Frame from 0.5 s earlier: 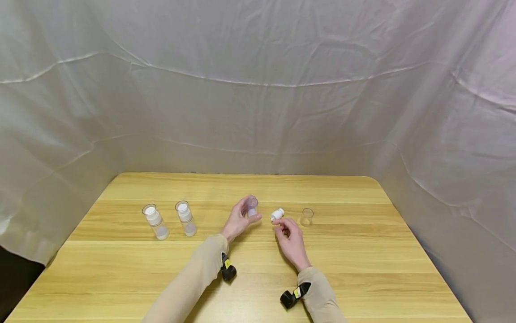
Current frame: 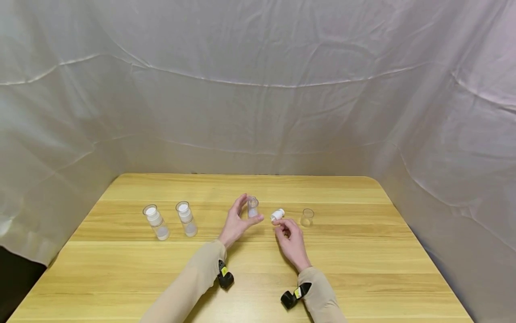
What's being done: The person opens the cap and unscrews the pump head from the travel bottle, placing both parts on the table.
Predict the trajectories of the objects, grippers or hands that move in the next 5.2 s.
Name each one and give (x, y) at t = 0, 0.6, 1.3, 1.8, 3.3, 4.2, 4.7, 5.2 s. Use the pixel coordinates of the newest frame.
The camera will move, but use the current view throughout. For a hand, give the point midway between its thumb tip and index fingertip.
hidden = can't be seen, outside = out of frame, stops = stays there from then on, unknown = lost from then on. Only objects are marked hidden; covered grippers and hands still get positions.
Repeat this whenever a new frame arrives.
clear travel bottle: (188, 223) (188, 223) (188, 223) (188, 223) (188, 223) (186, 224) (191, 223) (214, 227)
clear plastic cap: (183, 209) (183, 209) (183, 209) (183, 209) (183, 209) (184, 209) (188, 209) (213, 212)
white pump head: (184, 213) (184, 213) (184, 213) (184, 213) (184, 213) (185, 213) (189, 213) (214, 215)
left hand: (256, 205) (253, 206) (228, 202) (202, 203) (187, 212) (196, 220) (202, 221) (224, 225)

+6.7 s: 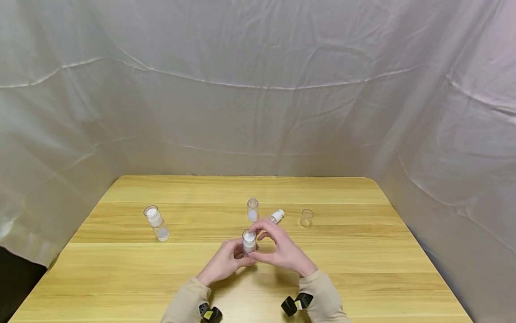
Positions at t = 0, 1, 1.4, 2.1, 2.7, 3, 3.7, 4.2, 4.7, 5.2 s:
clear plastic cap: (249, 238) (251, 241) (251, 241) (251, 241) (253, 238) (253, 237) (259, 228) (271, 222) (291, 220) (306, 221)
right hand: (250, 244) (249, 244) (249, 244) (249, 245) (251, 242) (251, 242) (256, 234) (268, 227) (288, 223) (303, 221)

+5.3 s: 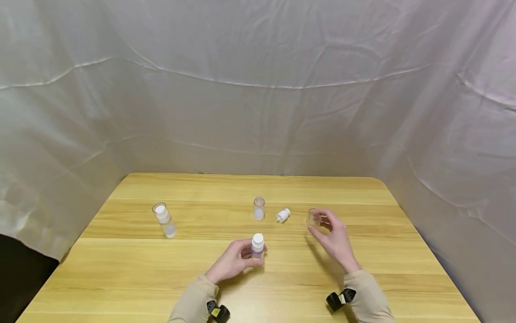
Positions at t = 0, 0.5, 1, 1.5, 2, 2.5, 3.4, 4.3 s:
clear plastic cap: (314, 221) (319, 227) (319, 229) stops
right hand: (312, 221) (317, 228) (317, 229) (316, 230) (316, 230) (314, 224) (288, 227) (258, 241)

